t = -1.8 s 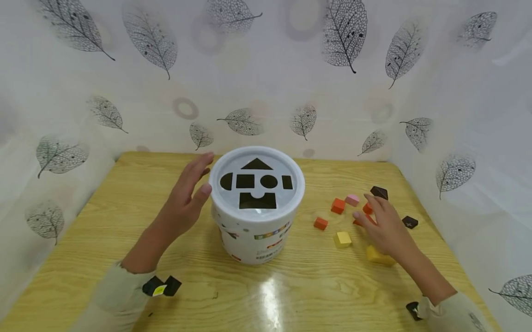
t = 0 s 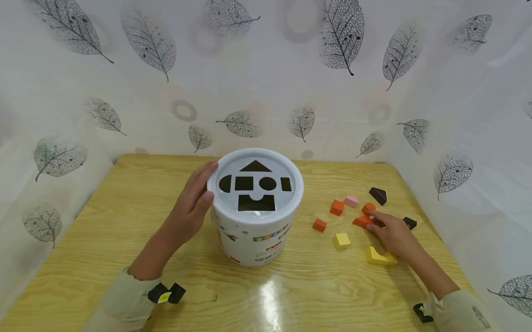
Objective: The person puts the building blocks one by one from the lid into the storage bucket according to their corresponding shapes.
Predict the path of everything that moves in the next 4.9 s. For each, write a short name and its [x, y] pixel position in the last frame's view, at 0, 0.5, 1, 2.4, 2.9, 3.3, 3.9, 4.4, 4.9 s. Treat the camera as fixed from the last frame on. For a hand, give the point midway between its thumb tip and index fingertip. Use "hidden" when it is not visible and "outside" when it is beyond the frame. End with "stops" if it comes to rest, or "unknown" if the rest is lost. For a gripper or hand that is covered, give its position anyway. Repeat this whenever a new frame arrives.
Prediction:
orange triangular block: [363, 221] [363, 221] [362, 220] [338, 183] [325, 161] [302, 155] [271, 155] [259, 160] [256, 163]
right hand: [366, 220] [365, 221] [364, 221] [341, 182] [328, 162] [305, 155] [271, 157] [259, 159] [256, 162]

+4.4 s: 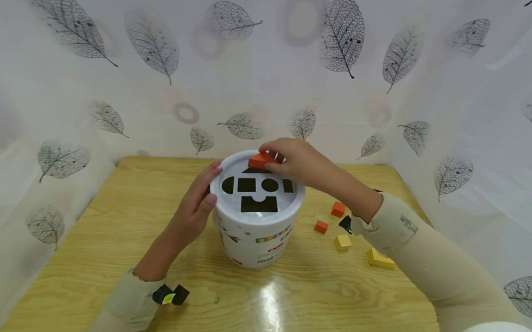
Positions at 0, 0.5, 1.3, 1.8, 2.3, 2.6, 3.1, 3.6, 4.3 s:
right hand: [261, 160] [259, 164] [265, 162] [296, 158] [322, 172] [331, 181] [338, 196] [343, 204] [341, 208]

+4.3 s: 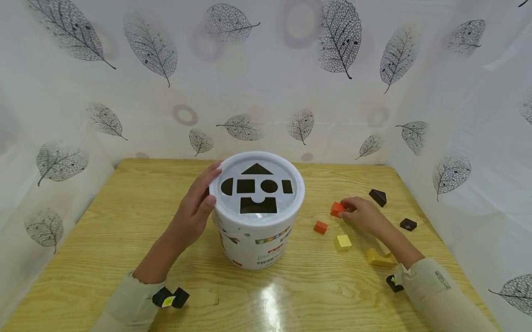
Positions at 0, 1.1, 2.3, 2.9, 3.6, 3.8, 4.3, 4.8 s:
orange cube block: [338, 209] [339, 199] [322, 161] [288, 157] [252, 174] [248, 176] [243, 180] hidden
right hand: [340, 208] [340, 197] [325, 160] [291, 156] [252, 173] [250, 175] [244, 179] [247, 181]

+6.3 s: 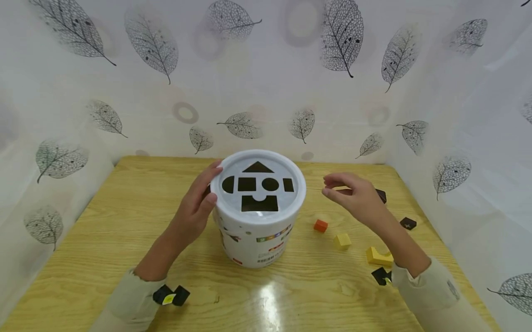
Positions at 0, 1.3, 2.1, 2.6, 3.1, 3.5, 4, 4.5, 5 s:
small orange rectangular block: [320, 226] [320, 226] [321, 226] [321, 226] [322, 219] [323, 216] [325, 208] [326, 194] [320, 184]
right hand: [323, 186] [324, 220] [321, 224] [321, 226] [322, 220] [320, 216] [321, 207] [323, 194] [318, 183]

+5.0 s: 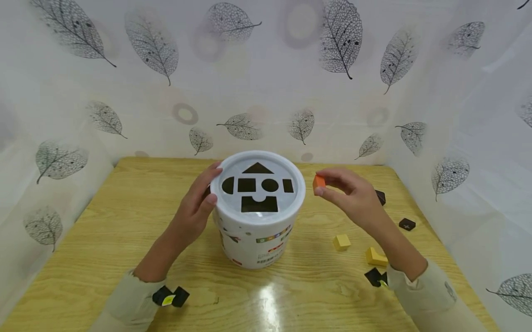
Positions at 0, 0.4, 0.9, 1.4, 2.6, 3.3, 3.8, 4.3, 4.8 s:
small orange rectangular block: [319, 184] [307, 178] [291, 179] [289, 182] hidden hidden hidden hidden hidden
right hand: [317, 184] [304, 178] [288, 178] [286, 181] [312, 177] [357, 186] [370, 191] [374, 197] [372, 202]

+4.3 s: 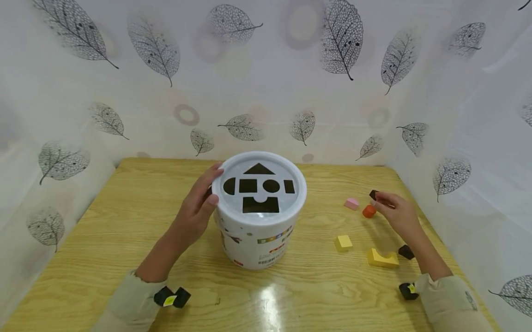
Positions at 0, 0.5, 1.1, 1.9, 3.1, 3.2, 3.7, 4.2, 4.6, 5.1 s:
orange cylinder block: [369, 211] [369, 211] [369, 212] [368, 212] [348, 193] [344, 190] [329, 178] [316, 169] [294, 172] [277, 178]
right hand: [375, 198] [373, 203] [370, 206] [367, 207] [348, 190] [344, 187] [328, 175] [315, 166] [294, 168] [275, 176]

